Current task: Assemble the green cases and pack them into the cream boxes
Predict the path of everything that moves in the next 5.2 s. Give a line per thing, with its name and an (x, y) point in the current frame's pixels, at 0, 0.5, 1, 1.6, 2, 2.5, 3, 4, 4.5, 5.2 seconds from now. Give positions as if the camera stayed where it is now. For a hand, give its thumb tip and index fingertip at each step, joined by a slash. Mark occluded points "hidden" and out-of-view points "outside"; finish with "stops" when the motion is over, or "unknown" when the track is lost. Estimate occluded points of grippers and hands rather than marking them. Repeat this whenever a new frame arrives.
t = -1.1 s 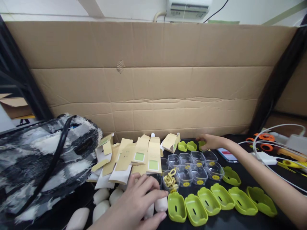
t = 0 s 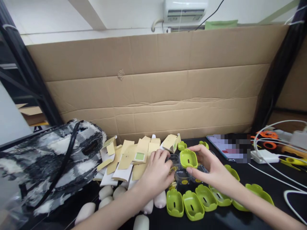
green plastic case: (189, 159) (185, 174) (182, 193) (183, 198) (183, 197) (189, 178) (189, 181) (187, 193) (186, 192) (184, 191)
small yellow loop: hidden (175, 175) (176, 190) (179, 185) (181, 182) (183, 177) (184, 181) (186, 191) (187, 197) hidden
left hand: (172, 170)/(173, 170) (173, 178)/(178, 174) (177, 193)/(176, 193) (180, 195)/(178, 198) (183, 197)/(184, 199) (181, 192)/(185, 179) (176, 190)/(189, 192) (180, 191)/(190, 209) (182, 214)/(190, 214) (187, 225)/(184, 202)
right hand: (186, 167)/(187, 154) (183, 184)/(180, 165) (181, 207)/(176, 181) (181, 213)/(177, 184) (180, 210)/(176, 185) (187, 188)/(188, 169) (186, 191)/(187, 172) (183, 201)/(181, 179) unknown

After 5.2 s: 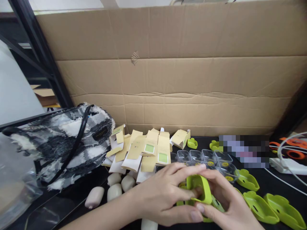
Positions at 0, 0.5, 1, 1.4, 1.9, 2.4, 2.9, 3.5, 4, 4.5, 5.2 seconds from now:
green plastic case: (200, 190) (203, 134) (204, 136) (205, 138) (205, 142) stops
green plastic case: (192, 144) (192, 144) (192, 143) (208, 134) (231, 155) (224, 170) (209, 183) hidden hidden (207, 196) (214, 183)
small yellow loop: hidden hidden hidden hidden hidden (178, 161) (192, 178) (195, 191) (194, 196) (196, 194) (202, 186)
left hand: outside/(200, 202) (188, 190)/(187, 148) (172, 159)/(174, 159) (178, 174)/(177, 174) (180, 167)/(181, 175) (187, 156)/(175, 162) (196, 183)/(191, 172) (204, 197)/(201, 192) (200, 203)/(200, 203) (206, 205)/(202, 194) (191, 192)/(201, 192)
right hand: (198, 197)/(198, 177) (197, 133)/(196, 130) (191, 140)/(189, 137) (195, 135)/(194, 130) (195, 165)/(199, 151) (199, 176)/(203, 163) (199, 195)/(196, 173) unknown

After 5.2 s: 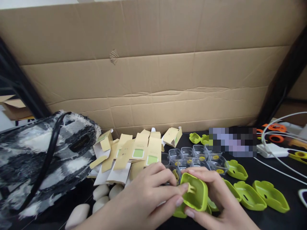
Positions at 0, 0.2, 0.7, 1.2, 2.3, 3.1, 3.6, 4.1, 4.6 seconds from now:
green plastic case: (194, 192) (195, 191) (192, 204) (201, 202) (205, 204) (184, 133) (180, 139) (183, 146) (183, 146)
small yellow loop: (190, 188) (192, 187) (191, 201) (200, 198) (206, 203) hidden hidden hidden hidden
left hand: (179, 197)/(190, 195) (179, 199)/(191, 198) outside/(191, 216) outside/(196, 201) outside/(205, 203) (177, 228)/(175, 168) (169, 203)/(188, 173) unknown
right hand: (187, 206)/(191, 179) (186, 203)/(190, 178) (184, 215)/(183, 186) (187, 220)/(185, 182) outside/(189, 184) (179, 134)/(178, 129) (177, 141)/(176, 137) (175, 151)/(179, 152) (179, 216)/(180, 217)

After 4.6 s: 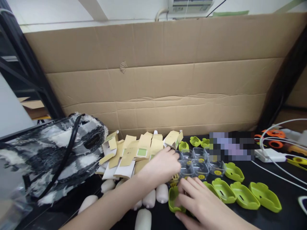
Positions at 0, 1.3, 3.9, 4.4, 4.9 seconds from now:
green plastic case: (176, 200) (187, 205) hidden hidden (187, 221)
small yellow loop: hidden (178, 164) (152, 154) (154, 156) (161, 164)
left hand: (175, 166)/(172, 171) (175, 165)/(177, 163) (152, 157)/(155, 152) (155, 159)/(158, 154) (162, 167)/(165, 162)
right hand: (178, 210)/(179, 209) (194, 213)/(196, 219) unknown

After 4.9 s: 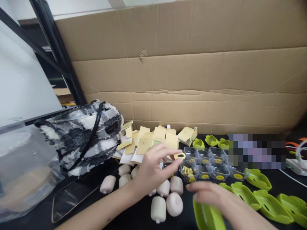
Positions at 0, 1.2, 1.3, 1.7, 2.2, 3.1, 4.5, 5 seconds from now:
green plastic case: (209, 216) (205, 200) (205, 201) (211, 192) (210, 193) (209, 196) (217, 197) (217, 196)
small yellow loop: (179, 156) hidden hidden (204, 191) (205, 193) (204, 196) hidden hidden
left hand: (180, 160)/(184, 155) (204, 197)/(203, 200) (204, 199)/(203, 203) (204, 201)/(208, 192) (202, 198)/(209, 200) (203, 202)/(208, 196) outside/(213, 193) (210, 214)/(211, 197)
right hand: (199, 225)/(189, 202) (196, 218)/(196, 183) (197, 220)/(197, 185) (201, 204)/(202, 175) (201, 205)/(201, 179) (198, 210)/(201, 180) (206, 216)/(211, 181) unknown

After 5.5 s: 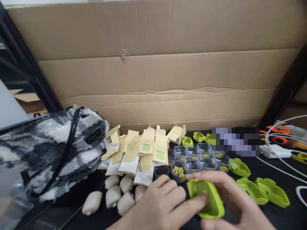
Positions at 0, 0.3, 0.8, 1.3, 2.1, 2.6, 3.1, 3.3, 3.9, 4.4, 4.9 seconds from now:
green plastic case: (206, 199) (192, 127) (189, 131) (188, 135) stops
green plastic case: hidden (204, 201) (204, 201) (206, 200) (205, 198) (206, 202) (207, 184) (207, 178) (189, 184) (192, 187) (187, 200)
small yellow loop: hidden hidden hidden hidden (184, 168) (186, 187) (183, 179) (178, 178) (180, 182) (180, 187) (183, 204)
left hand: (197, 220)/(203, 197) (194, 226)/(195, 184) (182, 201)/(193, 183) (175, 165)/(175, 169) (180, 166)/(184, 172) (189, 191)/(181, 187) (191, 190)/(181, 180) (186, 184)/(182, 177) (178, 188)/(182, 175) (180, 190)/(184, 185) (184, 208)/(181, 212)
right hand: (202, 217)/(197, 181) (187, 128)/(187, 123) (184, 131)/(184, 127) (199, 204)/(193, 194) (197, 210)/(188, 186) (198, 211)/(195, 192) unknown

